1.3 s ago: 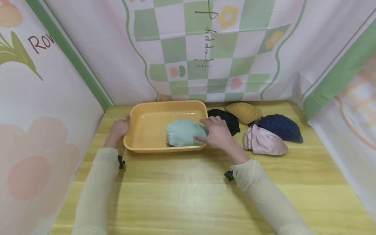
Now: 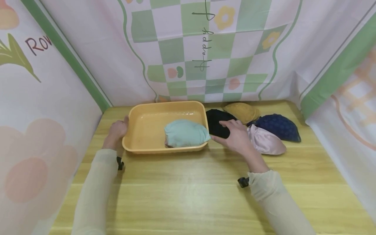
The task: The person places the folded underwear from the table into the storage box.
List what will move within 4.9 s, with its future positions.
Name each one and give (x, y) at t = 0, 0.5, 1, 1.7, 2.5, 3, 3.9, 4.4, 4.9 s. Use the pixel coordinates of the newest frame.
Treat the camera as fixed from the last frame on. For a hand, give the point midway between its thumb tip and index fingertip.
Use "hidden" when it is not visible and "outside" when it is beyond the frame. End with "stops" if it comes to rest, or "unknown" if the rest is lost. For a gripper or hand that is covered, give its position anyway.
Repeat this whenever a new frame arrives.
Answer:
pink satin folded underwear: (266, 140) (266, 140) (266, 140) (266, 140) (266, 140) (266, 140) (266, 140) (260, 144) (259, 145)
right hand: (224, 130) (232, 129) (242, 129) (255, 131) (265, 132) (268, 130) (271, 135) (270, 140) (270, 143)

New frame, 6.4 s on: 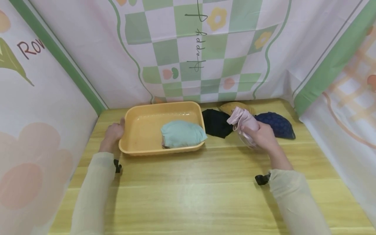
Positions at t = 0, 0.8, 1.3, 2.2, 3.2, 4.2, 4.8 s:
pink satin folded underwear: (245, 124) (232, 118) (222, 115) (210, 108) (192, 102) (177, 108) (177, 117)
right hand: (253, 127) (239, 121) (230, 117) (217, 112) (202, 107) (190, 110) (189, 114)

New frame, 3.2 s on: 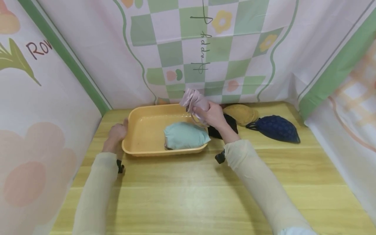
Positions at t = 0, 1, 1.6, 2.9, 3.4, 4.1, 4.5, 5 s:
pink satin folded underwear: (196, 104) (181, 109) (180, 118) stops
right hand: (205, 109) (193, 111) (192, 116) (199, 109) (201, 108) (207, 108) (209, 108) (214, 108)

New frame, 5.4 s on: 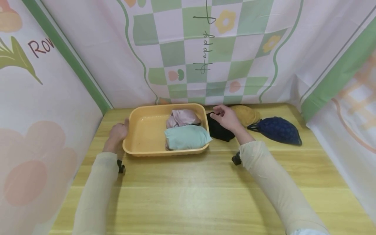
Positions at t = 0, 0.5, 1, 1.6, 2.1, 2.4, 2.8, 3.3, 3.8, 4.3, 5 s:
black folded underwear: (220, 129) (220, 129) (220, 129) (219, 123) (220, 121) (221, 118) (221, 113) (223, 112) (223, 110) (221, 108) (216, 108)
right hand: (220, 112) (225, 115) (226, 120) (227, 125) (231, 123) (231, 120) (231, 119) (231, 118) (231, 115) (230, 115) (224, 113)

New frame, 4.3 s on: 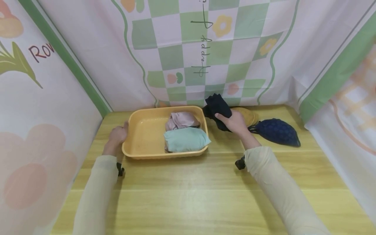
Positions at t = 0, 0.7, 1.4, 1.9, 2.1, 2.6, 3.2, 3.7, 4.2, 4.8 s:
black folded underwear: (218, 110) (214, 110) (203, 112) (197, 122) (194, 124) (185, 134) (187, 134) stops
right hand: (228, 116) (223, 115) (213, 115) (207, 124) (206, 128) (196, 132) (197, 129) (204, 123) (214, 118) (227, 113)

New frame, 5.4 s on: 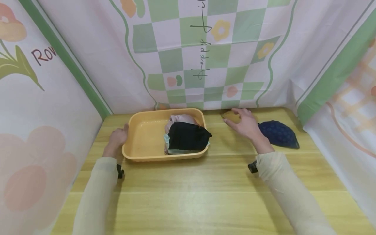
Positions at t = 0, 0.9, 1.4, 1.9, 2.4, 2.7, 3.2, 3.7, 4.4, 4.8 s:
mustard yellow folded underwear: (234, 117) (234, 117) (234, 117) (234, 117) (234, 116) (233, 116) (232, 115) (227, 116) (225, 112) (226, 111)
right hand: (237, 114) (245, 111) (248, 112) (248, 112) (249, 115) (249, 116) (247, 118) (244, 120) (240, 120) (239, 118)

